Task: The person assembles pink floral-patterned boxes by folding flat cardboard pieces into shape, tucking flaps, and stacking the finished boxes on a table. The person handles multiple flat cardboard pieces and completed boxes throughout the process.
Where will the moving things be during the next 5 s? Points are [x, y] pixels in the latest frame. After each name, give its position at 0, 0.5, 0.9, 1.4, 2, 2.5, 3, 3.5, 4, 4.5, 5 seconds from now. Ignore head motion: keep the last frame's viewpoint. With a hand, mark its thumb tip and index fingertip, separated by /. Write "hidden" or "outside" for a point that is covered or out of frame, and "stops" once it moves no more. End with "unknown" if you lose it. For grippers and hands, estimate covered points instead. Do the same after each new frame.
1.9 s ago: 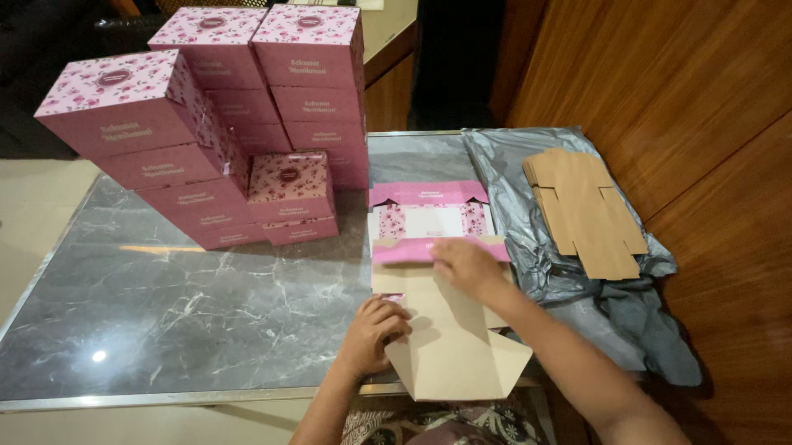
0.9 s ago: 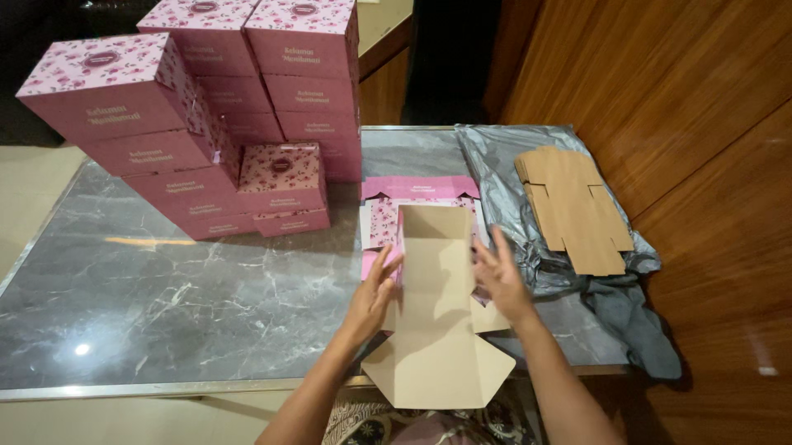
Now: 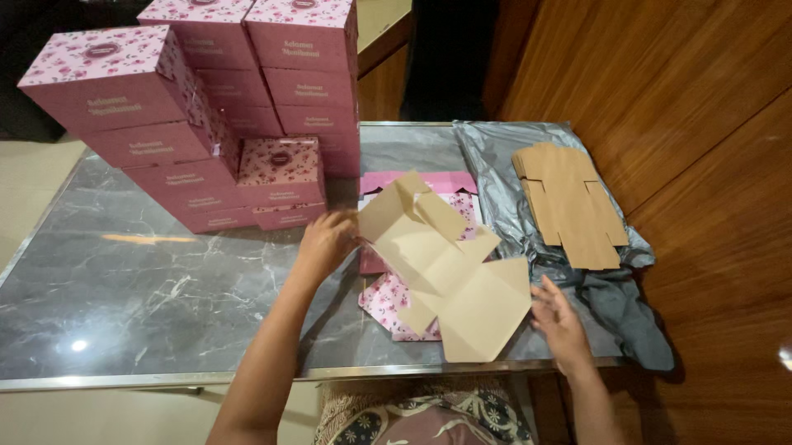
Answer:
pink floral cardboard box: [439, 266] [420, 244] [417, 246] [424, 250] [429, 243] [424, 232] [425, 234] [438, 234] [437, 261] [442, 260] [431, 260]
left hand: [357, 243]/[355, 233] [352, 292]/[351, 287] [418, 323]/[416, 312] [436, 277]/[431, 270] [453, 272]/[458, 254] [454, 285]/[466, 278] [459, 285]/[466, 282] [475, 291]/[475, 264] [394, 280]/[411, 262] [425, 302]/[423, 295] [447, 294]/[444, 288]
right hand: [535, 303]/[542, 277] [501, 288]/[515, 252] [432, 337]/[441, 312] [447, 344]/[452, 312] [472, 335]/[490, 303] [477, 327]/[475, 308] [478, 321]/[479, 305] [485, 314]/[484, 299] [468, 337]/[467, 325] [465, 338]/[463, 333] [483, 311]/[486, 306]

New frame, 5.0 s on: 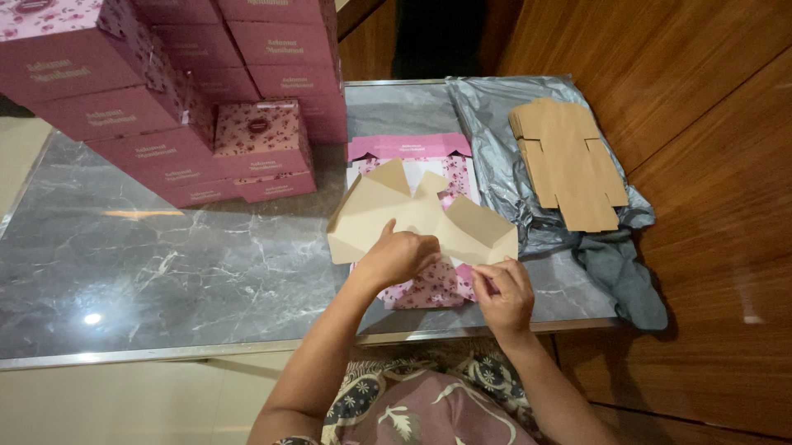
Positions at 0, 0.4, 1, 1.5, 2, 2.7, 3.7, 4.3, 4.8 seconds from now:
pink floral cardboard box: [421, 222] [421, 221] [424, 219] [424, 213] [400, 217] [416, 215] [416, 236] [422, 241] [424, 240]
left hand: [438, 257]/[436, 250] [447, 263]/[442, 259] [418, 251]/[419, 218] [383, 262]/[389, 254] [435, 263]/[443, 253] [431, 237]/[420, 230] [429, 243]/[431, 241] [432, 243]/[442, 256] [423, 235]/[438, 254]
right hand: [475, 273]/[478, 267] [470, 272]/[474, 268] [458, 276]/[464, 259] [463, 271]/[474, 268] [447, 243]/[445, 232] [442, 264]/[451, 252] [449, 268]/[448, 264] stops

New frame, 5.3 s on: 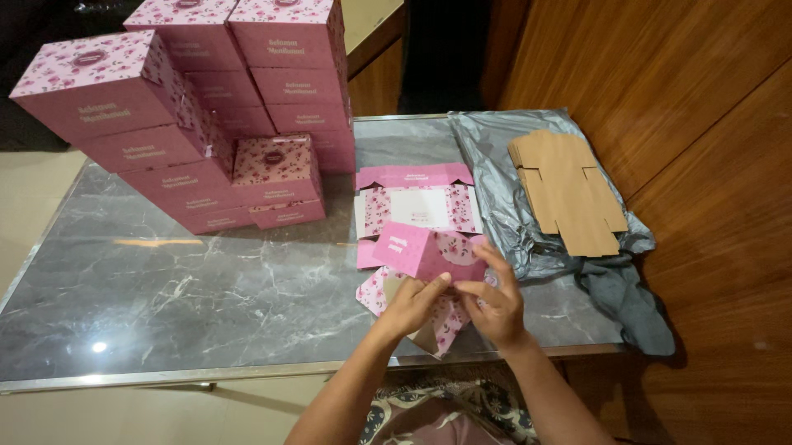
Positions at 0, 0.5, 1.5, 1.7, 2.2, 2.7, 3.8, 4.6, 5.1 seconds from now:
pink floral cardboard box: [428, 269] [440, 281] [433, 251] [432, 243] [436, 237] [433, 235] [430, 245] [415, 259] [416, 262]
left hand: [445, 276]/[458, 290] [392, 271]/[420, 260] [405, 283]/[408, 279] [416, 278]/[427, 266] [426, 288]/[442, 251] [437, 294]/[460, 255] [441, 295]/[431, 282] [365, 262]/[358, 249] [379, 264]/[371, 245]
right hand: [459, 288]/[460, 284] [484, 258]/[489, 227] [455, 302]/[442, 294] [452, 295]/[453, 286] [463, 278]/[478, 276] [463, 274]/[471, 273] [481, 263]/[478, 263] [437, 265]/[466, 220] [438, 267]/[453, 237]

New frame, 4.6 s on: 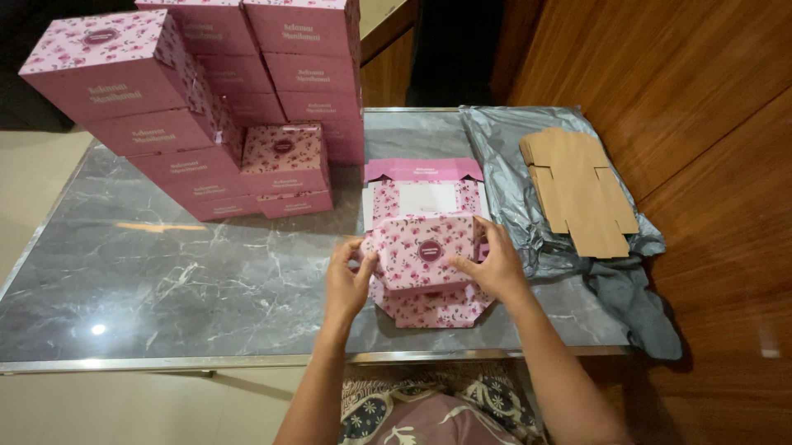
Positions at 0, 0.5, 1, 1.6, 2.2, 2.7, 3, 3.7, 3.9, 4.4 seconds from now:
pink floral cardboard box: [426, 253] [426, 256] [425, 255] [425, 256] [446, 274] [448, 272] [433, 269] [433, 269] [431, 270] [432, 276]
left hand: [376, 254]/[368, 240] [389, 257]/[381, 237] [388, 251]/[376, 229] [390, 250]/[382, 237] [424, 289]/[406, 246] [436, 311]/[407, 247] [410, 303]/[364, 230] [399, 292]/[376, 224] [414, 285]/[380, 227] [414, 274]/[402, 241]
right hand: [448, 260]/[479, 216] [449, 262]/[464, 232] [452, 255]/[458, 241] [454, 260]/[465, 261] [477, 272]/[476, 250] [486, 284]/[487, 254] [461, 301]/[477, 266] [475, 284]/[476, 239] [468, 280]/[476, 239] [469, 275]/[469, 247]

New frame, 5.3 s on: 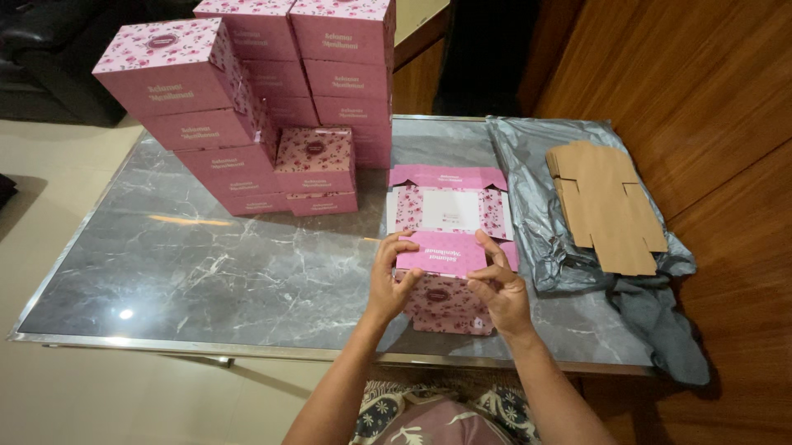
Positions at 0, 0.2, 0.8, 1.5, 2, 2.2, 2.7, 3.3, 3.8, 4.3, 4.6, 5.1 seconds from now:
pink floral cardboard box: [441, 272] [441, 273] [407, 202] [352, 147] [303, 136] stops
flat pink floral box blank: [450, 225] [450, 225] [450, 225] [450, 225] [450, 225] [450, 225] [450, 225] [450, 225] [450, 225] [450, 225] [450, 225] [458, 244]
left hand: [424, 269]/[414, 247] [428, 272]/[416, 248] [335, 213]/[331, 188] [237, 200]/[223, 190] [220, 184]/[237, 175] [211, 177]/[232, 174] [195, 177]/[201, 166] [260, 228]/[252, 224] [343, 251]/[334, 242] [355, 269]/[343, 258] [359, 271]/[349, 257] [363, 276]/[355, 262]
right hand: [468, 287]/[470, 278] [467, 281]/[468, 274] [446, 225]/[443, 208] [383, 150]/[385, 149] [387, 146]/[378, 146] [394, 148]/[386, 154] [369, 157]/[364, 160] [410, 284]/[400, 248] [414, 310]/[406, 289] [418, 332]/[405, 302] [425, 321]/[416, 304] [442, 313]/[435, 299]

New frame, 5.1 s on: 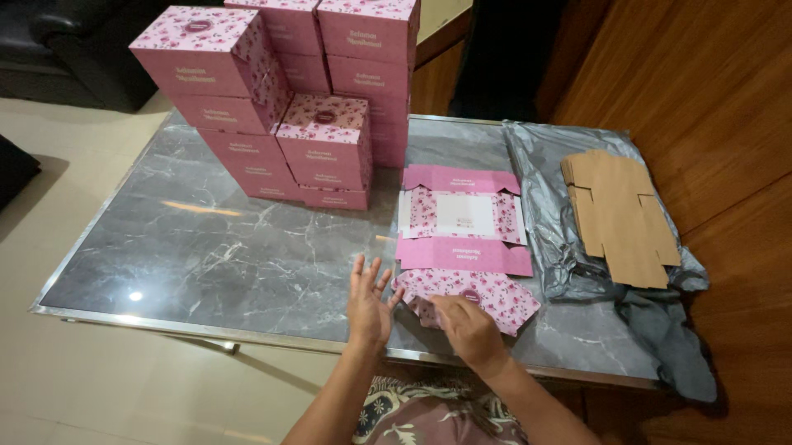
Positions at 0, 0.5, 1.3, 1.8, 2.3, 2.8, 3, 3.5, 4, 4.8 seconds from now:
flat pink floral box blank: [464, 245] [461, 241] [487, 222] [473, 228] [467, 241] [463, 241] [462, 240] [454, 229] [462, 242] [473, 247]
left hand: [367, 271]/[360, 256] [414, 292]/[402, 264] [414, 289]/[399, 262] [449, 320]/[453, 293] [446, 324]/[444, 314] [446, 308]/[445, 291] [441, 306]/[412, 254] [469, 321]/[446, 262] [460, 317]/[456, 280] [446, 280]/[437, 238]
right hand: [443, 313]/[437, 298] [429, 322]/[429, 305] [564, 265]/[568, 272] [535, 299]/[527, 293] [486, 350]/[489, 330] [460, 350]/[481, 306] [493, 332]/[527, 299] [477, 317]/[499, 279] [532, 279]/[541, 266] [447, 286]/[454, 255]

